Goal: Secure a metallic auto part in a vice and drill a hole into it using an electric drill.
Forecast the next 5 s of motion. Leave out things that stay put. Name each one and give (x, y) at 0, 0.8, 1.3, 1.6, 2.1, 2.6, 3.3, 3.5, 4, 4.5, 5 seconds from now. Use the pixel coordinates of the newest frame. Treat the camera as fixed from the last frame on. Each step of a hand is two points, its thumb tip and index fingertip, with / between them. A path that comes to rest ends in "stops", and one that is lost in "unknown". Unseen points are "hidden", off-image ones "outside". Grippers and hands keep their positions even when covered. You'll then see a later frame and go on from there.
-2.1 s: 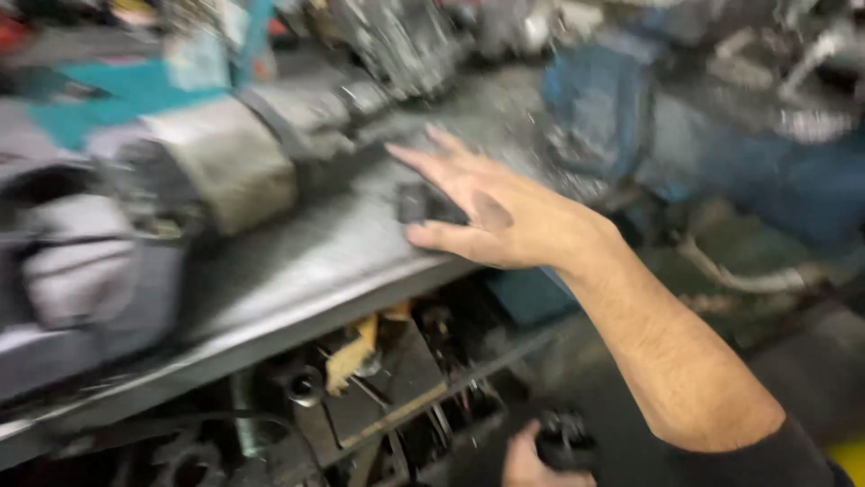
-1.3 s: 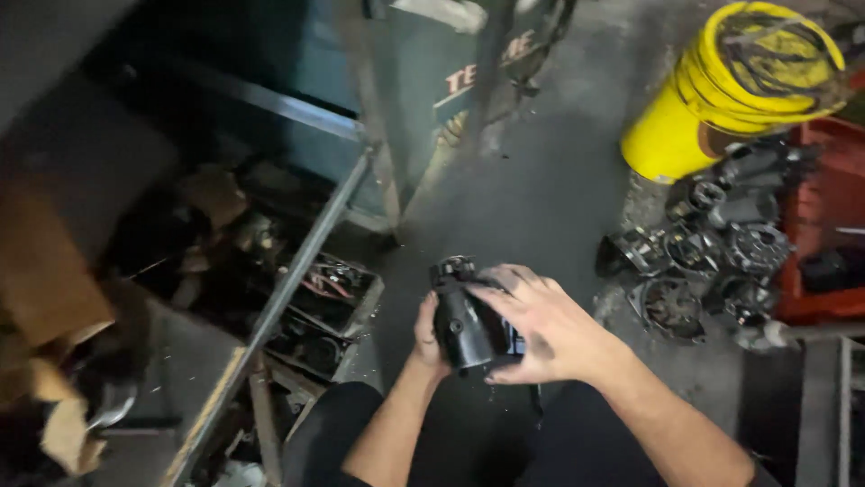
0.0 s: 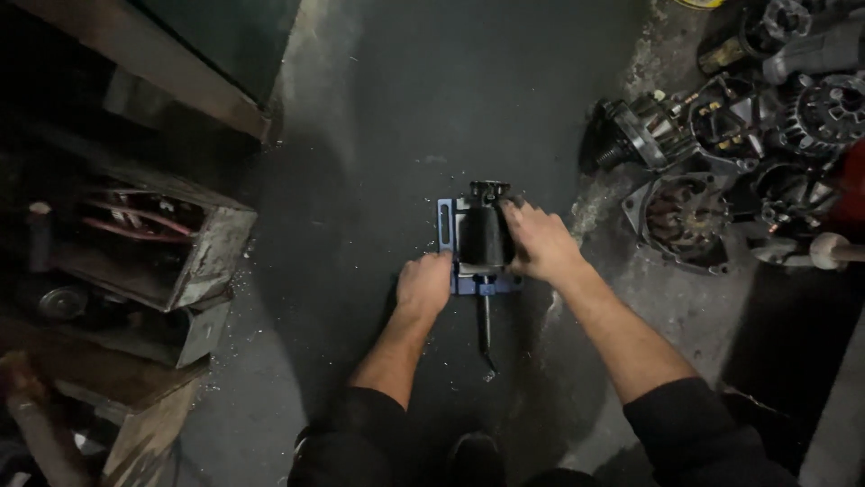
black cylindrical motor housing: (484, 230) (506, 233) stops
small blue drill press vice: (481, 280) (503, 279) (496, 281) stops
left hand: (441, 269)/(445, 265) (499, 270)/(498, 207) (490, 264)/(503, 206) (494, 276)/(496, 203) stops
right hand: (511, 266)/(505, 203) (544, 243)/(553, 202) (481, 347)/(489, 346) (493, 353)/(484, 357) (477, 353)/(477, 350) (484, 362)/(493, 352) (513, 346)/(496, 357) (492, 354)/(482, 360) (507, 356)/(512, 368) (511, 343)/(491, 357) (489, 354)/(490, 350)

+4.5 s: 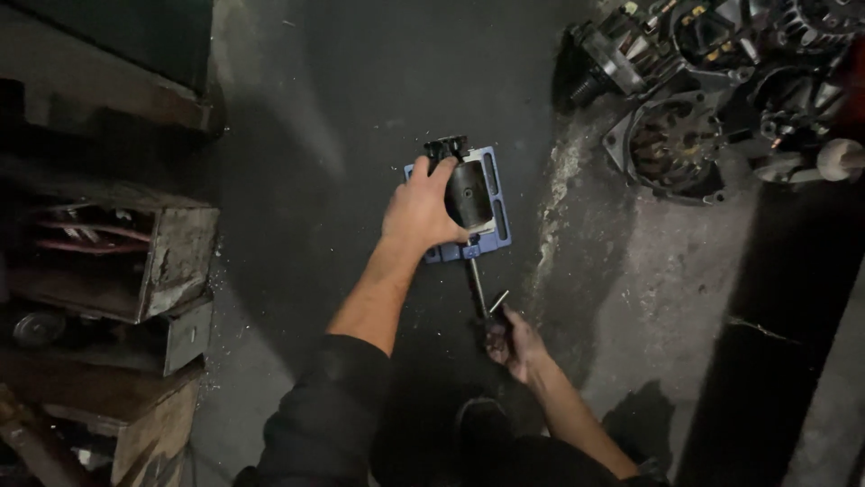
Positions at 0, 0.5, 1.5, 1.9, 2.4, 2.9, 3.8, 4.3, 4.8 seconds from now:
left hand: (461, 243)/(451, 161) (465, 244)/(454, 163) (461, 241)/(449, 166) (462, 241)/(453, 163) (472, 237)/(461, 163) stops
right hand: (504, 307)/(485, 324) (481, 322)/(482, 317) (484, 321)/(478, 319) (483, 319)/(481, 324) (472, 322)/(489, 312) (485, 317)/(494, 321) (505, 318)/(514, 320) (487, 322)/(491, 326) (484, 327)/(491, 314)

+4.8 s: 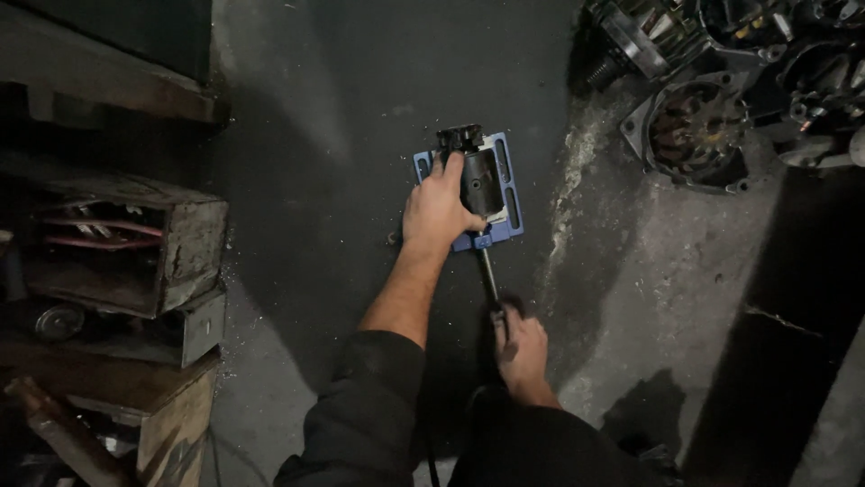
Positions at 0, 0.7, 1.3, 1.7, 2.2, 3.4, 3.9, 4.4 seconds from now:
right hand: (495, 319)/(502, 306) (504, 309)/(507, 314) (500, 306)/(492, 321) (492, 312)/(496, 306) (497, 329)/(499, 302) (489, 326)/(506, 308) (499, 305)/(483, 307) (501, 298)/(487, 315)

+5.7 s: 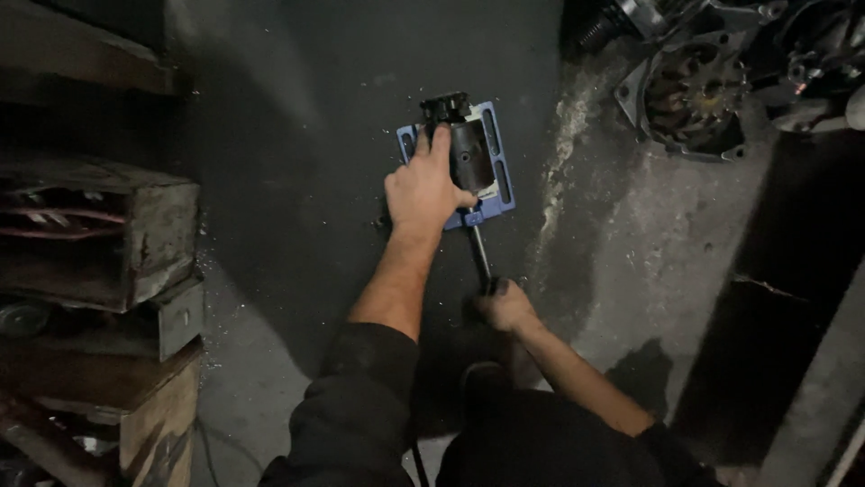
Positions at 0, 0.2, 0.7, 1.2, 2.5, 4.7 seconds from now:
black cylindrical motor housing: (465, 149) (466, 152) (464, 149) (465, 151) (460, 172) (443, 210)
small blue drill press vice: (474, 211) (475, 214) (474, 211) (474, 214) (455, 235) (440, 256)
left hand: (474, 202)/(438, 126) (473, 205)/(439, 129) (471, 202)/(438, 123) (473, 203)/(436, 129) (457, 226)/(440, 141) unknown
right hand: (483, 306)/(489, 304) (469, 301)/(490, 278) (473, 301)/(486, 281) (471, 304)/(477, 290) (422, 328)/(431, 322) unknown

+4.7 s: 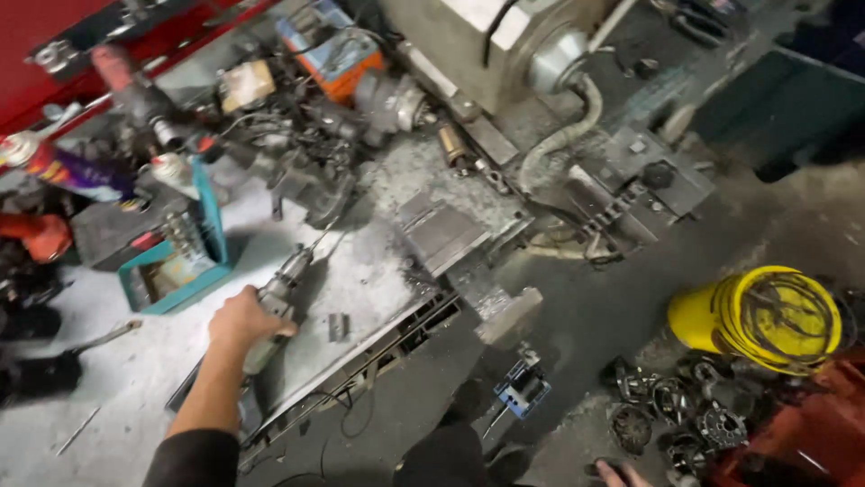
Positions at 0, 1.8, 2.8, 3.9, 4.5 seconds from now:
corded electric drill: (257, 331) (654, 371) (697, 478) (563, 404) (564, 406)
left hand: (293, 334)/(259, 302) (788, 364)/(769, 344) (595, 399)/(581, 398) (575, 431)/(564, 427) (573, 432)/(565, 433)
right hand: (602, 456)/(603, 461) (513, 451)/(530, 427) outside/(697, 481) (551, 426)/(551, 423) (551, 423)/(556, 421)

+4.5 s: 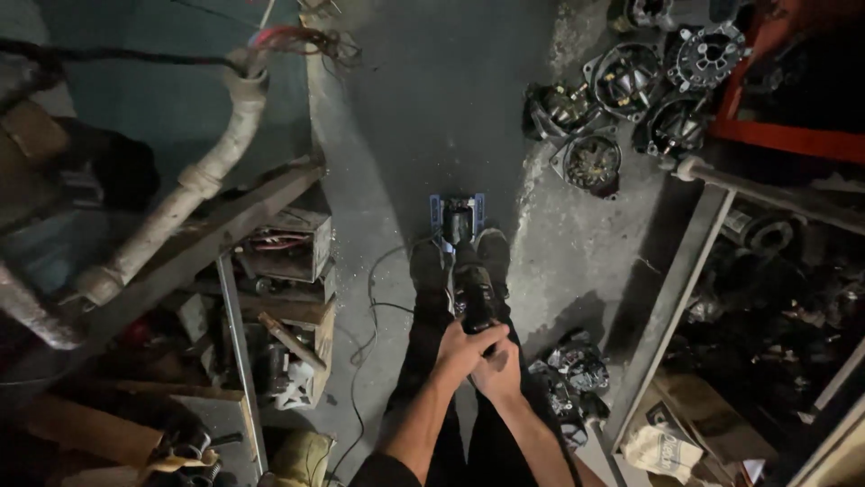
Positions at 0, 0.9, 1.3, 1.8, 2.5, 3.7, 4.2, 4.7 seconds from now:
corded electric drill: (474, 298) (471, 270) stops
left hand: (502, 330)/(497, 329) (500, 310)/(476, 282) (495, 304)/(475, 295) (499, 300)/(482, 294) stops
right hand: (468, 346)/(476, 326) (482, 300)/(473, 292) (475, 304)/(470, 299) (482, 306)/(475, 302) stops

